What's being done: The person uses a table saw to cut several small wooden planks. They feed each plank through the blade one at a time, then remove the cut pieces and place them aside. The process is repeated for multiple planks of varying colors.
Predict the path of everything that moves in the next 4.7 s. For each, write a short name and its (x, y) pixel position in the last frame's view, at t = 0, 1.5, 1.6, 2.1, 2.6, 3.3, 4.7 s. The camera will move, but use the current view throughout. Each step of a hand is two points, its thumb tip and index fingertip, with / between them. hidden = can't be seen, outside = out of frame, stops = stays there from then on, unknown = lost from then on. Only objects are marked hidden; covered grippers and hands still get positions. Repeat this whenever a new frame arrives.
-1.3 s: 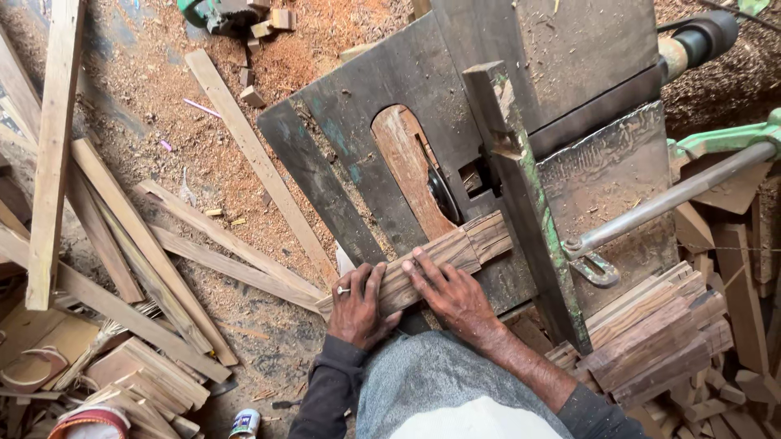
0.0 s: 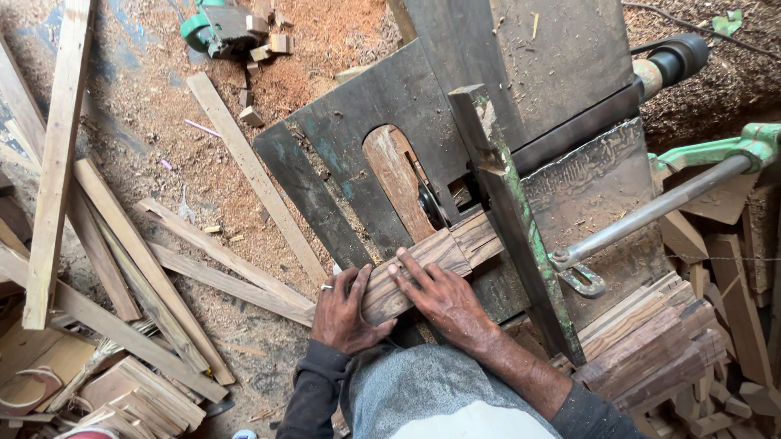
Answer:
light brown grained plank with tenon end: (415, 271) (424, 339) (422, 335) (410, 298) (405, 280) (405, 273) (450, 330)
left hand: (390, 322)/(366, 264) (404, 359)/(378, 322) (421, 371)/(377, 321) (410, 339)/(363, 295) (400, 323)/(356, 287) (394, 324)/(352, 279) (389, 348)/(396, 369)
right hand: (425, 295)/(394, 265) (445, 349)/(423, 335) (441, 339)/(417, 322) (424, 315)/(397, 296) (422, 302)/(391, 282) (420, 298)/(390, 275) (434, 371)/(448, 329)

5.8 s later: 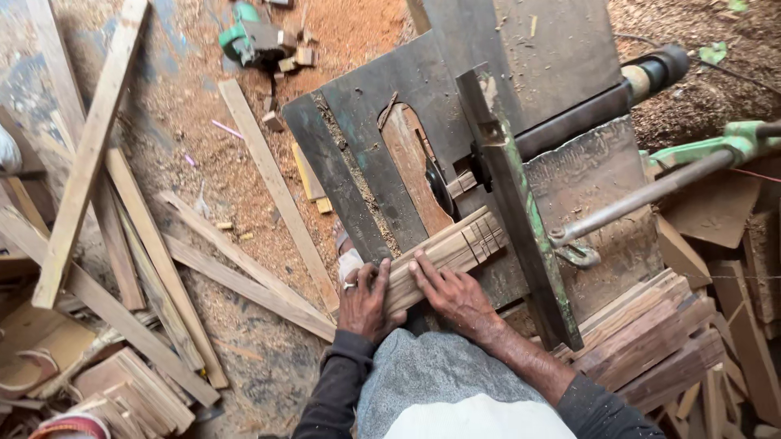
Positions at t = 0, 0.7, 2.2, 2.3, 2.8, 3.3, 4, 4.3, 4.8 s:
light brown grained plank with tenon end: (423, 262) (422, 252) (421, 244) (420, 249) (416, 293) (421, 319) (436, 322) (410, 317) (424, 306)
left hand: (404, 316)/(387, 254) (402, 305)/(385, 243) (393, 297)/(378, 239) (395, 304)/(381, 243) (377, 305)/(389, 286) (383, 314)/(393, 301) (392, 328)/(392, 305) (397, 337)/(383, 303) (384, 330)/(398, 296)
right hand: (433, 283)/(409, 256) (429, 271)/(405, 242) (433, 269)/(406, 237) (436, 274)/(407, 243) (449, 288)/(444, 276) (479, 328)/(474, 319) (403, 412)/(381, 370) (432, 352)/(417, 325) (426, 321)/(426, 311)

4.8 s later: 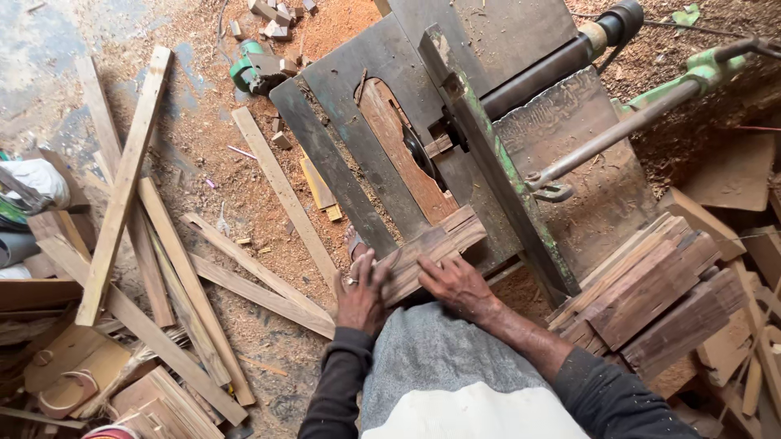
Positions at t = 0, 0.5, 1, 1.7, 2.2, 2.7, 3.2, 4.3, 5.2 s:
light brown grained plank with tenon end: (415, 260) (408, 228) (402, 222) (404, 245) (399, 281) (411, 252) (400, 234) (397, 215) (393, 191)
left hand: (381, 292)/(389, 253) (400, 274)/(375, 220) (395, 270)/(370, 215) (377, 268)/(360, 250) (357, 300)/(359, 297) (393, 283)/(378, 257) (398, 279)/(377, 224) (392, 263)/(371, 207) (390, 240)/(362, 184)
right hand: (416, 271)/(416, 262) (429, 242)/(400, 213) (423, 227)/(395, 209) (406, 272)/(396, 262) (408, 315)/(403, 302) (419, 276)/(396, 257) (421, 250)/(392, 218) (423, 224)/(392, 197) (411, 207)/(378, 181)

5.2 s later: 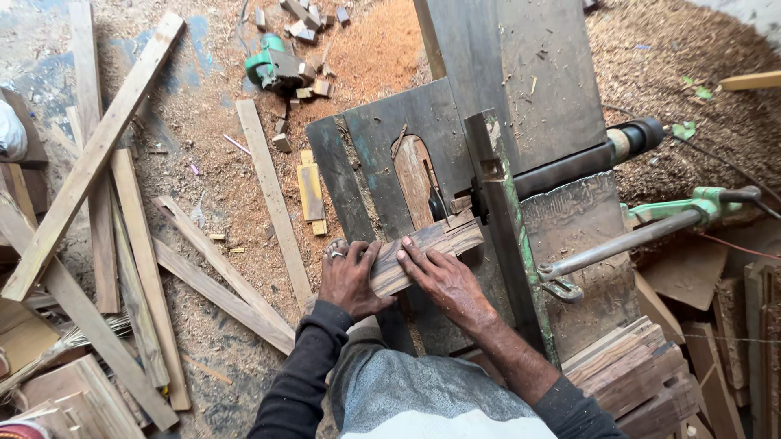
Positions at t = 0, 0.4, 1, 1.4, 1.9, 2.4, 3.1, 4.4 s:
light brown grained plank with tenon end: (409, 256) (404, 292) (448, 378) (538, 329) (508, 277) (765, 411) (534, 365) (295, 321)
left hand: (393, 302)/(377, 240) (394, 331)/(383, 269) (426, 358)/(423, 326) (371, 328)/(351, 331) (313, 348)/(298, 351) (302, 344)/(289, 347) (390, 310)/(378, 284) (285, 339)/(275, 347)
right hand: (424, 277)/(398, 246) (425, 310)/(401, 278) (479, 403)/(489, 372) (544, 376)/(577, 343) (519, 308)/(542, 275) outside (548, 377)/(551, 348) (285, 328)/(308, 281)

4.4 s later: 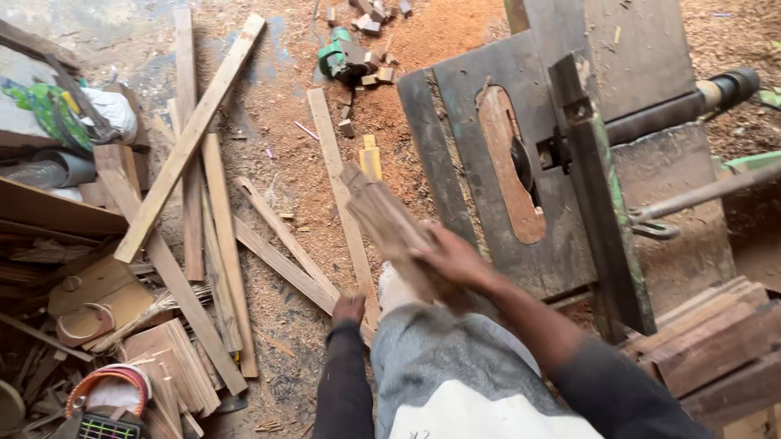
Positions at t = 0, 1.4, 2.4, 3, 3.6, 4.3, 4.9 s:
dark reddish-brown plank with tenon end: (732, 388) (732, 388) outside (521, 270) (514, 235) (518, 254) (506, 227)
left hand: (375, 276)/(363, 287) (503, 322)/(494, 306) (467, 288)/(460, 260) (479, 300)/(474, 245) (481, 283)/(472, 228) (474, 299)/(463, 248) (488, 283)/(462, 229)
right hand: (394, 241)/(410, 205) (527, 331)/(524, 309) (742, 422)/outside (514, 277)/(502, 246) (503, 254)/(493, 228) (511, 280)/(492, 266) (510, 261)/(485, 241)

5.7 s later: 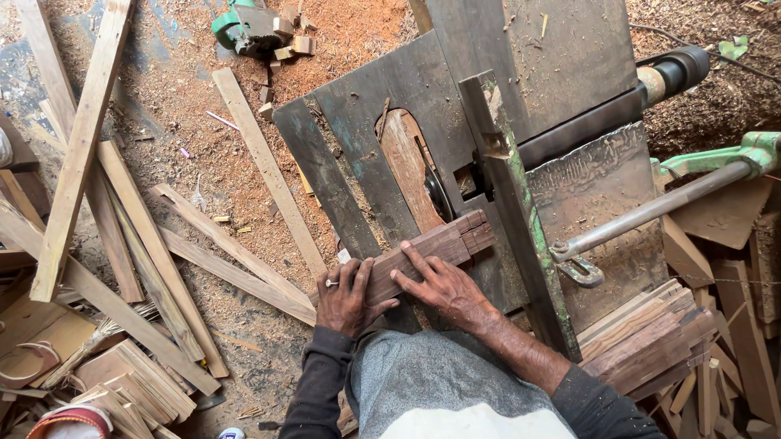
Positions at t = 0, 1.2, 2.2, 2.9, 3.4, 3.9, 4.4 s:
dark reddish-brown plank with tenon end: (409, 263) (403, 246) (409, 283) (385, 376) (337, 374) (371, 321) (396, 325)
left hand: (399, 306)/(369, 256) (390, 290)/(361, 244) (394, 321)/(368, 272) (358, 406)/(346, 363) (313, 425)/(263, 399) (393, 375)/(386, 347) (378, 358)/(364, 299)
right hand: (423, 286)/(392, 270) (417, 274)/(388, 256) (419, 305)/(386, 292) (464, 358)/(456, 329) (386, 355)/(388, 305) (419, 362)/(427, 306) (401, 354)/(389, 325)

